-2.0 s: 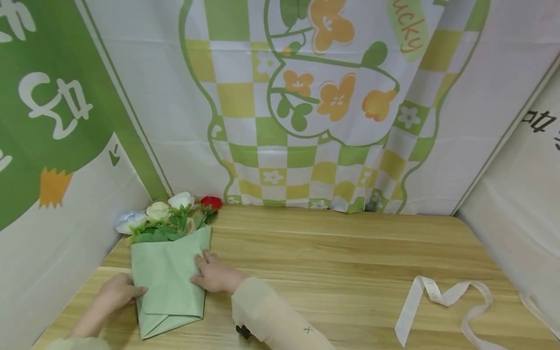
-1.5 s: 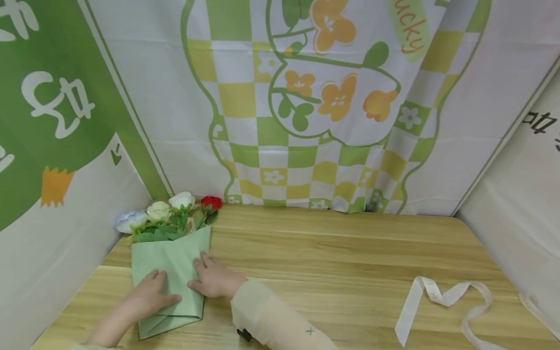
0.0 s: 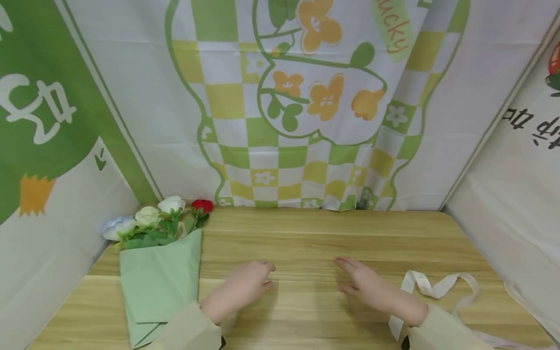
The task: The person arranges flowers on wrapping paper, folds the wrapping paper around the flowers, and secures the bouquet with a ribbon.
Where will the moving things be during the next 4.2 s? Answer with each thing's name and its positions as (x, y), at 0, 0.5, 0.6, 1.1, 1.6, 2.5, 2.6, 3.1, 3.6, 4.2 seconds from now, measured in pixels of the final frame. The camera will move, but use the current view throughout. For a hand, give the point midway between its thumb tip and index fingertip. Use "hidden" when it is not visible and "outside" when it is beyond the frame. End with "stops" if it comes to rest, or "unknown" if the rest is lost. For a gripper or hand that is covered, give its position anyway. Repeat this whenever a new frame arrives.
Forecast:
white ribbon: (450, 281) (450, 281) (450, 281) (444, 282) (436, 287) (384, 301) (377, 297) (373, 270) (366, 247) (348, 234)
left hand: (266, 277) (305, 275) (312, 275) (340, 278) (362, 282) (365, 284) (362, 283) (336, 255) (290, 225) (246, 209)
right hand: (327, 271) (391, 260) (399, 262) (420, 279) (409, 286) (363, 284) (361, 282) (359, 272) (380, 259) (393, 251)

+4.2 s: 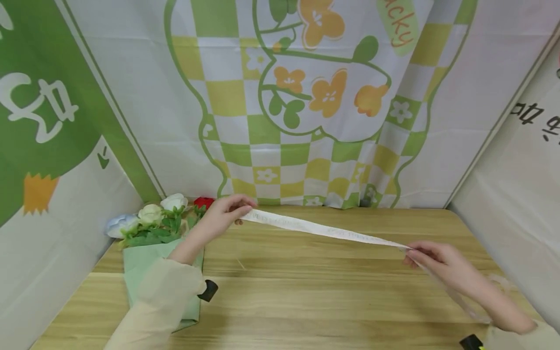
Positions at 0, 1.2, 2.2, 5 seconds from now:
white ribbon: (350, 235) (317, 286) (306, 252) (287, 285)
left hand: (248, 207) (203, 242) (160, 232) (101, 281)
right hand: (396, 250) (389, 300) (414, 264) unknown

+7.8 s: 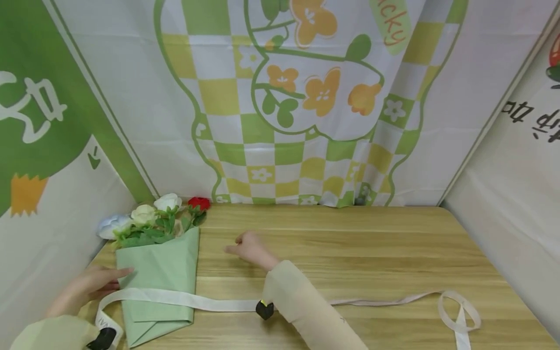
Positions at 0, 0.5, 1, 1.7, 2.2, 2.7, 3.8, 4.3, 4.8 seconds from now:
flower bouquet in green wrapping paper: (157, 265) (157, 265) (158, 266) (158, 267) (153, 259) (146, 234) (196, 225) (241, 241) (279, 254)
right hand: (224, 244) (200, 253) (187, 257) (185, 261) (180, 251) (174, 231) (226, 226) (265, 242) (299, 257)

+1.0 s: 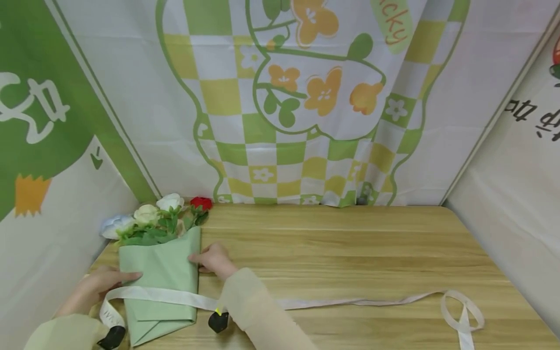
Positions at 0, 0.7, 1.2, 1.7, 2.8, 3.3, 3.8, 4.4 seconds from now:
flower bouquet in green wrapping paper: (160, 265) (161, 266) (156, 258) (149, 233) (198, 225) (243, 241) (281, 254) (312, 272)
left hand: (130, 275) (138, 277) (137, 272) (129, 247) (175, 238) (217, 248) (251, 259) (281, 276)
right hand: (189, 257) (187, 260) (182, 251) (177, 231) (227, 226) (266, 242) (301, 257) (329, 276)

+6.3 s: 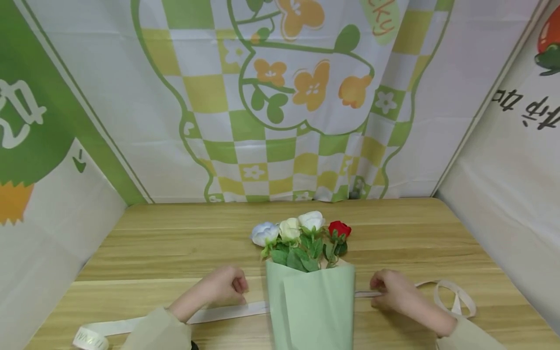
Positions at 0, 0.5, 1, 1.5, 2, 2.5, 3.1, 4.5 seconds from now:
white ribbon: (260, 308) (259, 309) (258, 307) (254, 297) (255, 287) (259, 278) (273, 267) (325, 257)
left hand: (239, 295) (225, 310) (215, 304) (214, 284) (229, 253) (241, 246) (267, 242) (314, 251)
right hand: (361, 292) (368, 300) (368, 295) (359, 282) (355, 268) (344, 258) (333, 248) (304, 231)

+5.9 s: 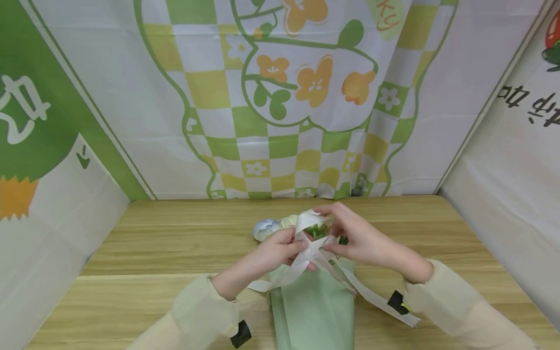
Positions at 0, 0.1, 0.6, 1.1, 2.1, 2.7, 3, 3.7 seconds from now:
left hand: (303, 241) (303, 242) (300, 239) (300, 236) (302, 252) (306, 253) (307, 255) (304, 252)
right hand: (310, 228) (314, 226) (322, 231) (318, 258) (312, 260) (309, 258) (307, 267) (315, 256)

